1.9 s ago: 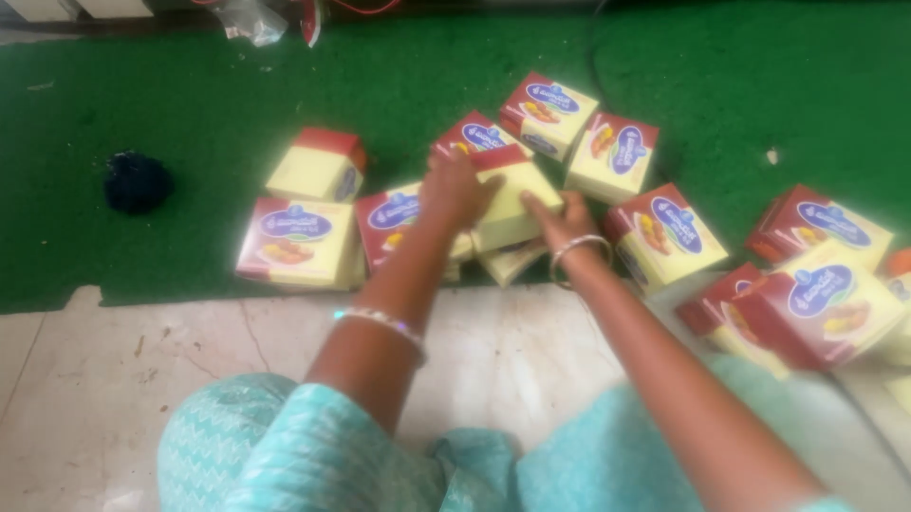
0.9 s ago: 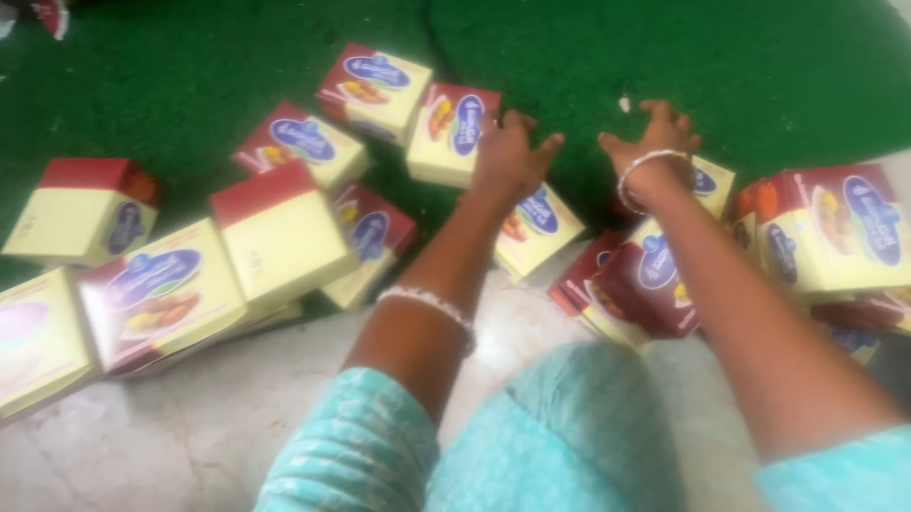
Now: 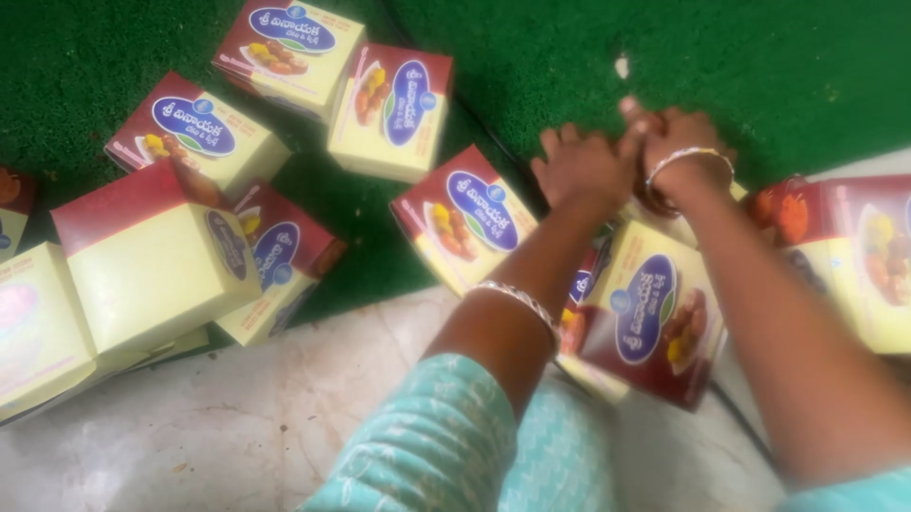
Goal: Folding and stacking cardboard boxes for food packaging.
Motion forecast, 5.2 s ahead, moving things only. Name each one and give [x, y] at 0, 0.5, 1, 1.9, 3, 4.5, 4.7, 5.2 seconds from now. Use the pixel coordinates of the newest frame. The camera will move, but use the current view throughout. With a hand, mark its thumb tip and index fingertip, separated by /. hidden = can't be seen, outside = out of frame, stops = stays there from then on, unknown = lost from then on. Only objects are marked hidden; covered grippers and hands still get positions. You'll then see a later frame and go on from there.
cream and maroon sweet box: [662, 196] [646, 158] [489, 127] [49, 327] outside stops
cream and maroon sweet box: [655, 313] [655, 313] [655, 313] [655, 313] [629, 281] [271, 406] [250, 420] [197, 437]
left hand: [645, 126]/[606, 161] [632, 132]/[603, 152] [499, 55]/[442, 58] [179, 184]/[179, 196] [643, 203]/[563, 183] [357, 301]/[353, 249] [347, 279]/[341, 250] [452, 229]/[449, 218]
right hand: [622, 109]/[650, 138] [657, 100]/[692, 154] [546, 28]/[568, 91] [133, 192]/[244, 206] [638, 185]/[658, 226] [379, 277]/[384, 288] [377, 278]/[387, 279] [525, 205]/[532, 208]

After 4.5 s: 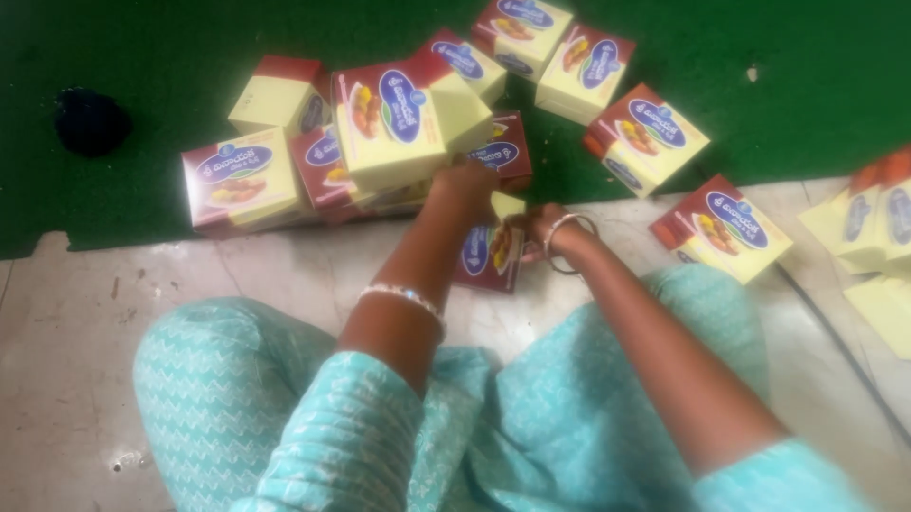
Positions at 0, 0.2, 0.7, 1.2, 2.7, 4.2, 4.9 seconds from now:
cream and maroon sweet box: [491, 245] [477, 252] [442, 240] stops
cream and maroon sweet box: [722, 232] [722, 232] [722, 232] [716, 226] [672, 206] [494, 229] [494, 229]
cream and maroon sweet box: [645, 138] [645, 138] [645, 138] [645, 138] [645, 138] [623, 133] [645, 135]
left hand: [489, 230]/[489, 190] [480, 214]/[476, 191] [574, 182]/[568, 176] [678, 209]/[644, 163] [620, 142]/[581, 150] [631, 140]/[582, 112] [627, 144]/[547, 78]
right hand: [505, 217]/[505, 229] [498, 221]/[502, 225] [644, 164]/[645, 171] [678, 181]/[712, 190] [626, 144]/[676, 164] [662, 150]/[747, 131] [636, 116]/[681, 94]

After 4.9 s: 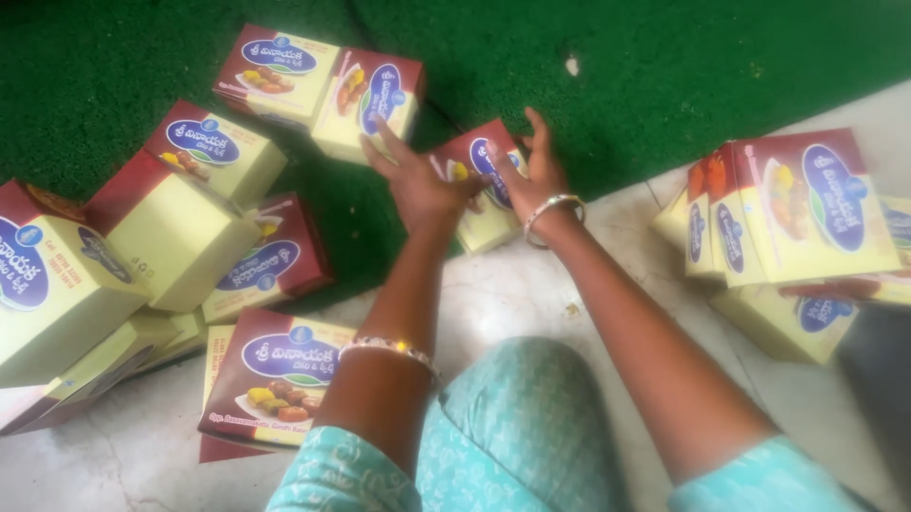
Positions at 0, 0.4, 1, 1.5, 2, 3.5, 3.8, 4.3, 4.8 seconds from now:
cream and maroon sweet box: [481, 185] [476, 182] [409, 251] [277, 353] [229, 396] stops
cream and maroon sweet box: [369, 107] [369, 107] [369, 107] [369, 107] [369, 107] [421, 122] [392, 258] [282, 405] [286, 396]
left hand: [487, 176]/[377, 117] [487, 174]/[405, 126] [389, 179]/[357, 215] [283, 231]/[249, 263] [313, 218]/[308, 220] [346, 115]/[354, 138] [342, 125]/[334, 114] [295, 245]/[297, 227] [369, 235]/[368, 214]
right hand: [487, 143]/[535, 104] [483, 158]/[510, 129] [406, 193]/[436, 177] [276, 287]/[325, 237] [384, 199]/[390, 195] [490, 113]/[485, 103] [426, 181]/[420, 200] [300, 323]/[305, 300] [472, 218]/[474, 209]

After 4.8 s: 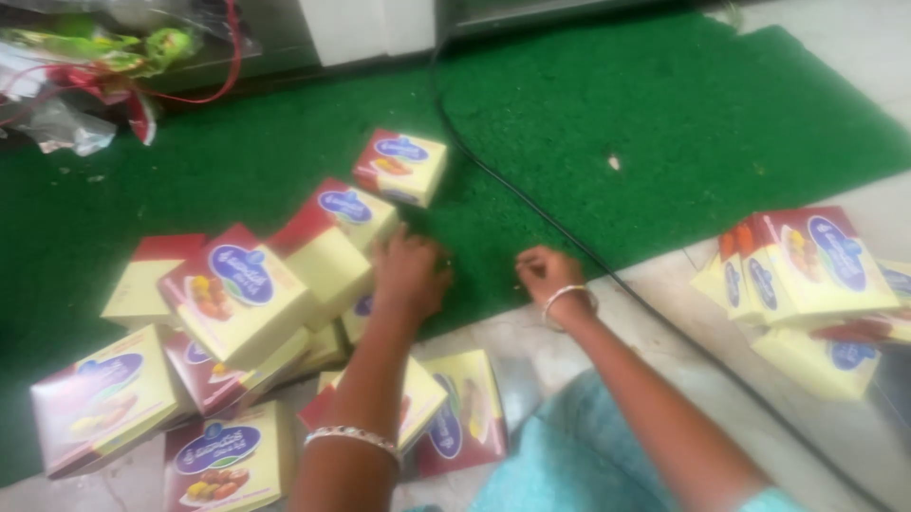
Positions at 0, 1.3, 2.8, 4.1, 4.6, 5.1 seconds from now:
cream and maroon sweet box: [814, 266] [811, 236] [431, 258] [335, 316] stops
cream and maroon sweet box: [733, 277] [741, 255] [445, 312] hidden [358, 352] [358, 352]
cream and maroon sweet box: [875, 313] [875, 313] [875, 313] [875, 313] [868, 279] [862, 291]
left hand: [440, 277]/[439, 261] [729, 235]/[678, 237] [419, 238]/[417, 256] [434, 203]/[420, 195] [704, 257]/[662, 242] [767, 295]/[688, 256]
right hand: [520, 267]/[520, 261] [814, 212]/[859, 217] [433, 231]/[458, 233] [469, 244]/[505, 221] [745, 282]/[799, 257] [813, 325]/[901, 333]

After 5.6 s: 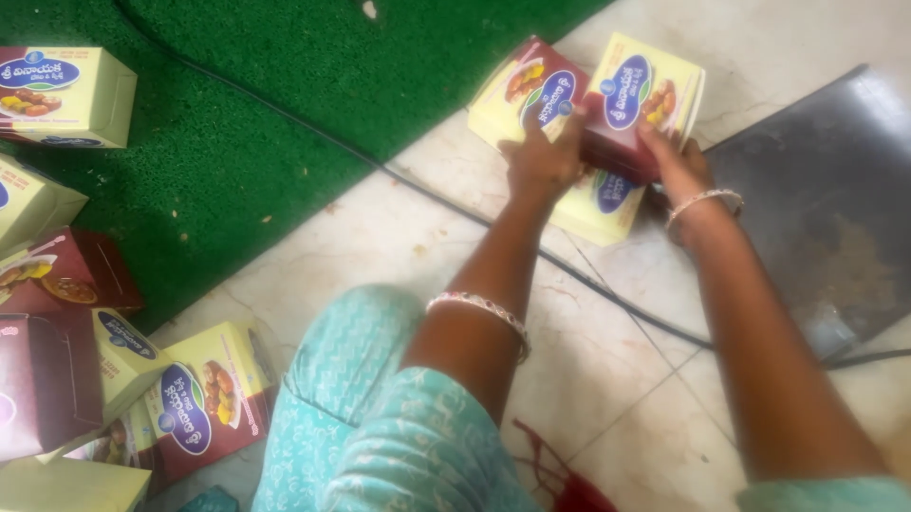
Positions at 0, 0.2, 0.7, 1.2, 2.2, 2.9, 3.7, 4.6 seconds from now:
cream and maroon sweet box: [641, 107] [636, 98] [499, 54] [144, 192] [119, 197] stops
cream and maroon sweet box: [598, 203] [598, 203] [598, 203] [598, 203] [598, 203] [581, 141] [551, 151] [51, 202]
left hand: [582, 110]/[525, 102] [589, 102]/[568, 109] [430, 66]/[449, 111] [82, 130]/[82, 142] [246, 130]/[215, 113] [519, 122]/[463, 86] [524, 96]/[496, 106] [8, 136]/[39, 177]
right hand: [644, 126]/[656, 131] [642, 118]/[653, 129] [525, 82]/[538, 70] [176, 180]/[197, 162] [357, 89]/[391, 111] [581, 118]/[636, 89] [565, 118]/[592, 122] [83, 164]/[150, 102]

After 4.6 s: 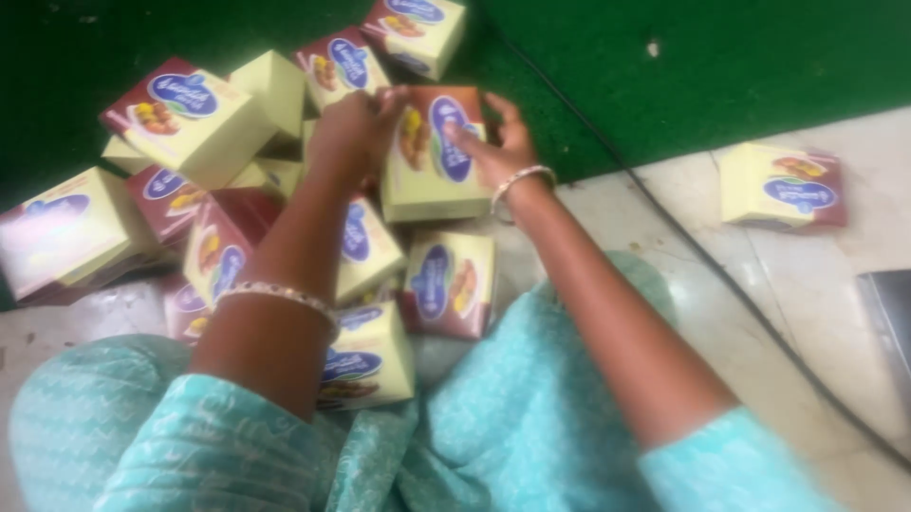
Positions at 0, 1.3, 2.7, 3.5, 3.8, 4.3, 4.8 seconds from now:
cream and maroon sweet box: [434, 152] [382, 206] stops
cream and maroon sweet box: [781, 186] [788, 174] [637, 141] [390, 147] [366, 149] [405, 129] [378, 117]
left hand: [406, 92]/[386, 125] [659, 161]/[628, 128] [622, 90]/[608, 88] [353, 93]/[321, 95] [313, 101]/[292, 98] [358, 102]/[345, 81] [440, 115]/[461, 65]
right hand: [445, 130]/[488, 98] [727, 166]/[759, 149] [659, 133]/[658, 148] [411, 134]/[421, 165] [395, 122]/[404, 152] [441, 116]/[452, 123] [526, 130]/[537, 121]

